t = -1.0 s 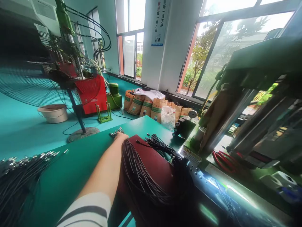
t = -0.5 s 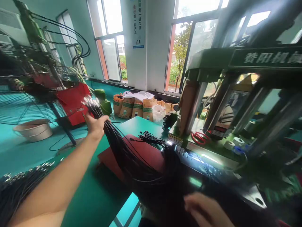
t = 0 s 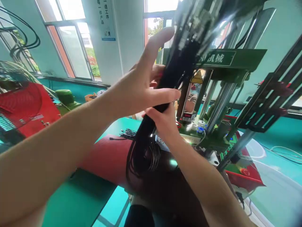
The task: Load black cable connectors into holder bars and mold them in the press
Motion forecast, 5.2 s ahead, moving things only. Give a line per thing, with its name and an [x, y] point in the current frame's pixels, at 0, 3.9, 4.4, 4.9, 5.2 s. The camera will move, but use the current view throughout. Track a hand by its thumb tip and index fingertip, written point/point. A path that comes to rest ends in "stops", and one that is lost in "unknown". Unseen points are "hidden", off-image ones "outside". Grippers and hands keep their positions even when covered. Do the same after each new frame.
large bundle of black cables: [158, 104] [175, 187] [179, 181] [180, 179] [165, 168]
right hand: [143, 105]/[150, 94] [212, 202]/[212, 196] [232, 200]/[224, 201] [212, 206]/[210, 191] [204, 212]/[203, 204]

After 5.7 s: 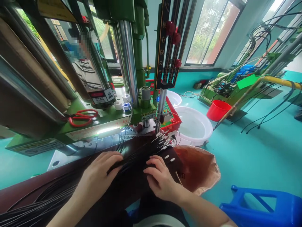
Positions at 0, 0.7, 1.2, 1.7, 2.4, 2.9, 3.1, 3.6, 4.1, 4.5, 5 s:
large bundle of black cables: [78, 183] [71, 194] stops
small bunch of black cables with metal connectors: hidden [135, 179] [138, 176] [126, 169] [131, 173] [141, 172] [142, 173] [139, 171] [138, 171] [138, 172] [134, 171]
dark metal holder bar: hidden hidden hidden [131, 133] [140, 154] [144, 149] [143, 148] [142, 148] [139, 150] stops
right hand: [151, 177]/[144, 173] [136, 156]/[129, 162] [129, 156]/[119, 157] [141, 138]/[137, 133] [151, 163]/[145, 157] [153, 158]/[148, 154] [152, 160]/[147, 154] [152, 159]/[147, 155] [151, 160]/[146, 156] [149, 163]/[145, 157] [150, 161]/[146, 157]

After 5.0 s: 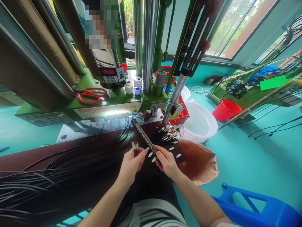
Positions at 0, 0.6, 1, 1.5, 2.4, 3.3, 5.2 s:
small bunch of black cables with metal connectors: [140, 158] [140, 158] [140, 161] [142, 161] [141, 163] [139, 162] [144, 146]
dark metal holder bar: hidden hidden hidden hidden [115, 105] [115, 105] [108, 109]
left hand: [147, 149]/[143, 154] [147, 149]/[143, 154] [133, 145]/[134, 148] [142, 146]/[140, 153] [136, 144]/[136, 149] [132, 141]/[129, 150] [116, 126]/[114, 127]
right hand: [157, 151]/[151, 146] [156, 153]/[150, 146] [157, 151]/[152, 146] [157, 152]/[151, 147] [156, 153]/[150, 147] [155, 154]/[149, 149] [128, 111]/[126, 108]

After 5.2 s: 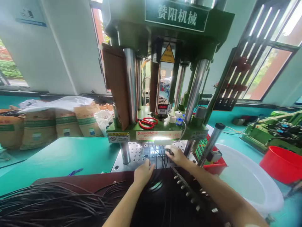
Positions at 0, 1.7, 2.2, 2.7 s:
dark metal holder bar: [155, 149] hidden [148, 151] [142, 160]
small bunch of black cables with molded plugs: [157, 165] [157, 165] [156, 177] [146, 208]
left hand: [153, 165]/[150, 166] [155, 152]/[158, 154] [159, 164]/[164, 165] [152, 196]/[153, 204]

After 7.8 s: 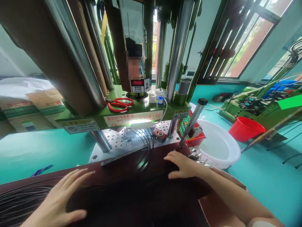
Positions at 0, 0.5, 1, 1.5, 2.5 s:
left hand: [85, 204]/[92, 172] [133, 132]/[131, 129] [135, 128]/[135, 130] unknown
right hand: [167, 175]/[164, 159] [152, 129]/[151, 129] [149, 128]/[149, 129] unknown

